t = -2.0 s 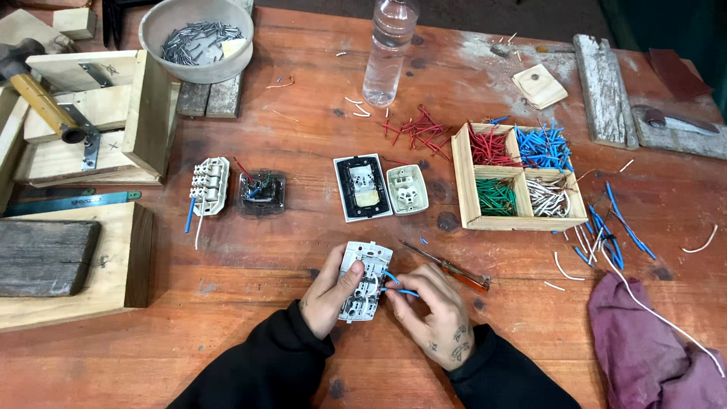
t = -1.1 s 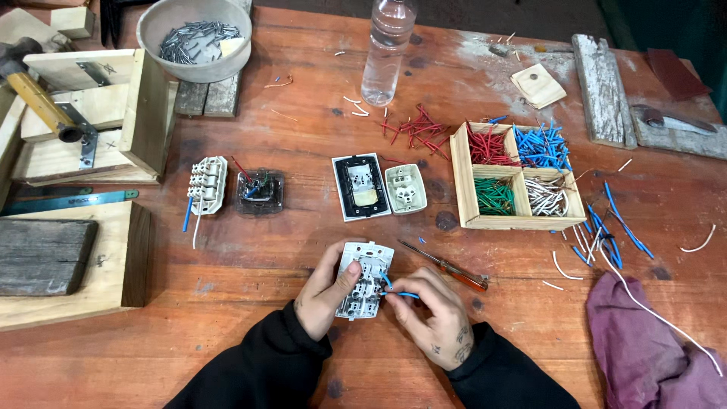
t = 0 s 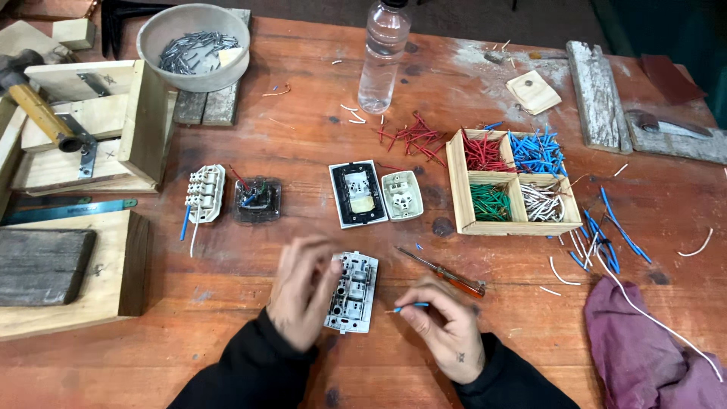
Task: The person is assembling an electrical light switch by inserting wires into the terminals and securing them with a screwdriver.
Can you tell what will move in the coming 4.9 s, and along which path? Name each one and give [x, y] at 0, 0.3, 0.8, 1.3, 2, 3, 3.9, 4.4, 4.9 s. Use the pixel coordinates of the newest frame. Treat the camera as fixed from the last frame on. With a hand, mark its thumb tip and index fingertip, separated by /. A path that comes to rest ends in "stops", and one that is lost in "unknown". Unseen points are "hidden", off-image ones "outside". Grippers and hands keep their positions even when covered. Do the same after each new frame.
white triple light switch: [352, 293] [350, 287] [350, 287] [350, 287] [350, 287] [350, 287] [366, 287] [372, 286] [373, 284]
short blue wire: [412, 307] [395, 316] [395, 328] [398, 340] [411, 334] [415, 306] [410, 298] stops
left hand: [337, 266]/[340, 252] [387, 322]/[385, 316] [385, 333]/[373, 338] [383, 339]/[377, 341] [384, 339]/[380, 340] [319, 266]/[325, 258] [347, 279]/[348, 267] [356, 281]/[352, 268] [362, 289]/[356, 260]
right hand: [406, 308]/[400, 306] [399, 315]/[393, 310] [401, 331]/[401, 321] [404, 350]/[421, 349] [420, 340]/[414, 329] [431, 303]/[418, 308] [420, 299]/[411, 301] [414, 302]/[408, 299] [408, 299]/[414, 300]

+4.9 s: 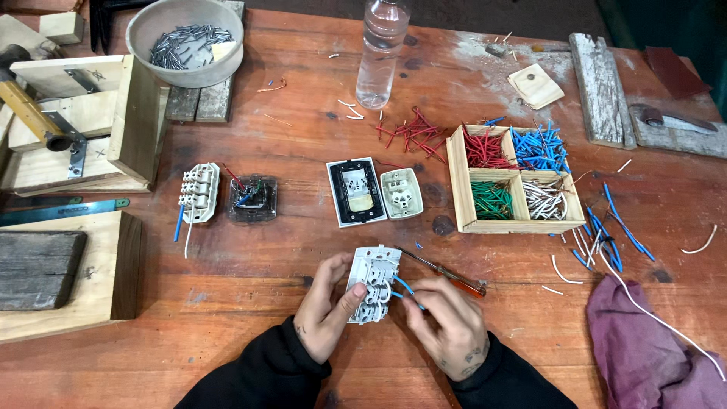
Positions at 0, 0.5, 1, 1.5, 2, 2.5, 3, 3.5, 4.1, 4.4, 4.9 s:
white triple light switch: [371, 284] [370, 292] [370, 293] [366, 294] [349, 284] [345, 280] [347, 279] [346, 276] [343, 276] [337, 273] [334, 271]
short blue wire: [403, 298] [395, 296] [388, 291] [392, 286] [371, 283] [348, 280] [353, 281] [350, 280] [349, 272] [341, 267] [336, 265]
orange-handled screwdriver: [445, 272] [445, 272] [445, 272] [445, 272] [441, 273] [404, 303] [401, 303] [400, 313] [406, 297] [400, 281] [396, 284]
left hand: [360, 289]/[354, 260] [358, 286]/[363, 260] [361, 288]/[366, 258] [349, 276]/[357, 258] [334, 260]/[353, 249] [331, 255]/[347, 244] [333, 256]/[346, 243] [331, 255]/[343, 233] [326, 256]/[336, 242] [320, 251]/[335, 246] [314, 250]/[325, 234]
right hand: [406, 300]/[413, 301] [394, 302]/[394, 290] [391, 300]/[394, 288] [408, 304]/[405, 288] [444, 283]/[444, 269] [413, 309]/[407, 298] [414, 315]/[403, 302] [399, 326]/[393, 300] [437, 300]/[436, 289] [447, 313]/[438, 295] [436, 309]/[431, 284]

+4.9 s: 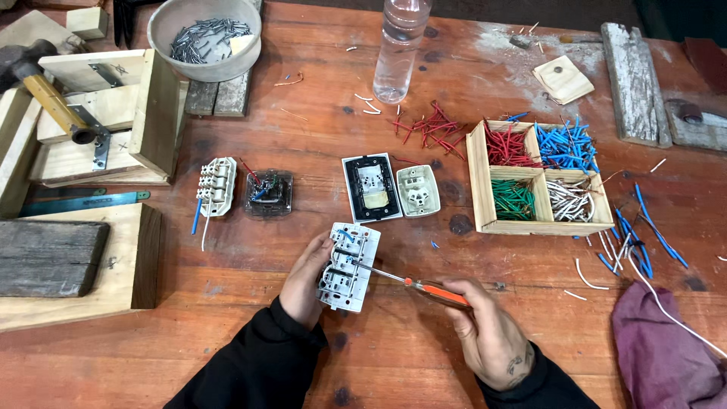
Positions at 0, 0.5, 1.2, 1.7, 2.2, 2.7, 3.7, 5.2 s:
white triple light switch: [349, 267] [356, 273] [354, 273] [357, 275] [354, 273] [359, 275] [356, 274] [365, 280]
short blue wire: [351, 261] [359, 270] [357, 271] [363, 273] [357, 269] [366, 275] [358, 271] [368, 282]
orange-handled screwdriver: [411, 283] [421, 288] [418, 295] [425, 291] [418, 285] [428, 288] [419, 300] [426, 313]
left hand: [329, 245]/[340, 230] [338, 250]/[351, 236] [336, 251]/[349, 234] [340, 253]/[353, 238] [335, 248]/[347, 234] [343, 254]/[354, 236] [338, 250]/[349, 234] [349, 259]/[361, 237]
right hand: [452, 310]/[448, 284] [470, 314]/[457, 278] [470, 331]/[467, 304] [468, 311]/[466, 303] [468, 311]/[465, 283] [467, 298]/[465, 272] [426, 313]/[438, 302] [420, 318]/[419, 302]

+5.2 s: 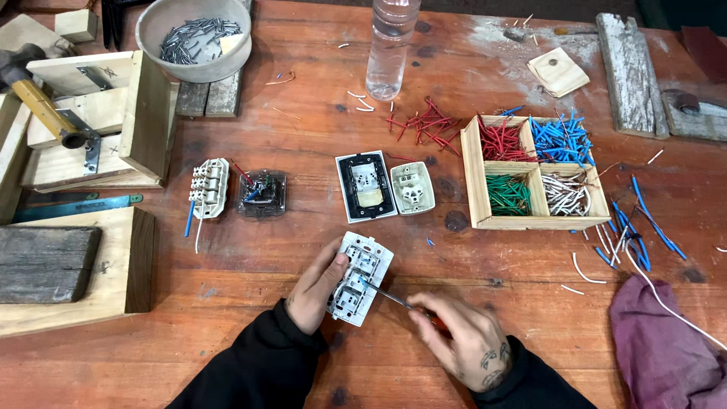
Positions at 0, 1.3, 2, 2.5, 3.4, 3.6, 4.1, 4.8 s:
white triple light switch: [360, 278] [363, 283] [363, 283] [363, 284] [351, 268] [346, 274] [351, 281] [352, 280]
orange-handled screwdriver: [420, 311] [409, 308] [406, 309] [417, 330] [424, 306] [405, 308] [406, 312] [411, 322]
left hand: [343, 257]/[355, 235] [347, 260]/[364, 241] [349, 262]/[366, 243] [351, 263]/[364, 240] [335, 240]/[344, 240] [333, 247]/[344, 241] [339, 255]/[355, 235] [341, 260]/[352, 236]
right hand: [415, 315]/[414, 300] [403, 320]/[403, 297] [405, 323]/[399, 300] [415, 315]/[389, 307] [416, 313]/[415, 295] [406, 322]/[399, 302] [411, 322]/[403, 306] [411, 325]/[391, 306]

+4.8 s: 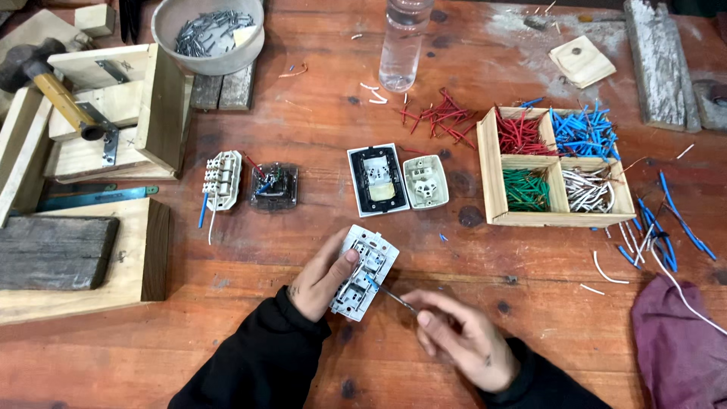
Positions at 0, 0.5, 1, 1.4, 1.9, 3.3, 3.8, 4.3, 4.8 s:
short blue wire: [371, 282] [364, 275] [367, 276] [367, 279] [365, 278] [372, 298] [367, 280] [368, 284] [373, 288]
orange-handled screwdriver: [423, 316] [426, 320] [418, 309] [422, 315] [432, 318] [421, 319] [407, 315] [410, 320] [422, 326]
right hand: [423, 319]/[403, 299] [432, 309]/[400, 301] [421, 318]/[412, 298] [417, 326]/[407, 302] [437, 307]/[410, 306] [430, 307]/[421, 318] [420, 322]/[412, 307] [417, 328]/[407, 306] [429, 312]/[404, 311]

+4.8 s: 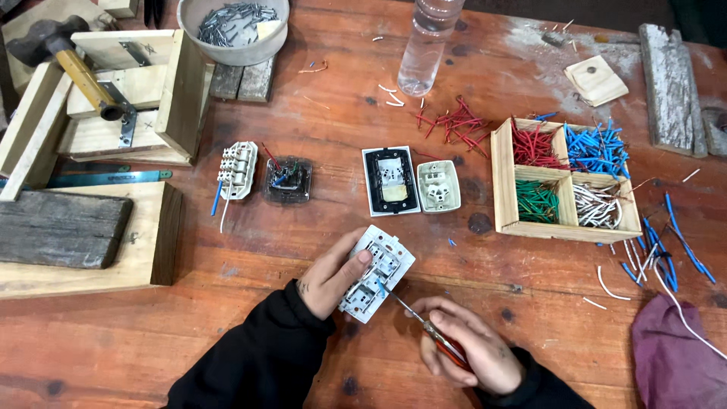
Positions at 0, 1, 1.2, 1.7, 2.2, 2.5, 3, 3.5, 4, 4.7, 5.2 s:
white triple light switch: [376, 274] [366, 262] [364, 262] [368, 265] [372, 269] [372, 269] [372, 269] [377, 281] [367, 273] stops
short blue wire: [383, 287] hidden hidden hidden hidden hidden hidden [398, 300] hidden hidden hidden
orange-handled screwdriver: [431, 328] [476, 271] stops
short blue wire: hidden hidden hidden hidden hidden [655, 110] [611, 189] [487, 267] [435, 314] stops
left hand: [365, 253]/[380, 234] [346, 232]/[372, 242] [345, 233]/[366, 227] [351, 234]/[373, 249] [356, 236]/[381, 245] [357, 234]/[385, 244] [354, 234]/[385, 246] [378, 265]/[377, 245] [428, 342]/[410, 309] [409, 335]/[409, 336] [411, 334]/[407, 336]
right hand: [436, 315]/[410, 313] [518, 278]/[513, 262] [616, 198]/[615, 190] [609, 161]/[617, 161] [595, 155]/[599, 153] [641, 129]/[644, 128] [601, 209]/[593, 198] [472, 280]/[472, 273] [434, 318]/[420, 320] [428, 319]/[412, 319] [432, 319]/[421, 319]

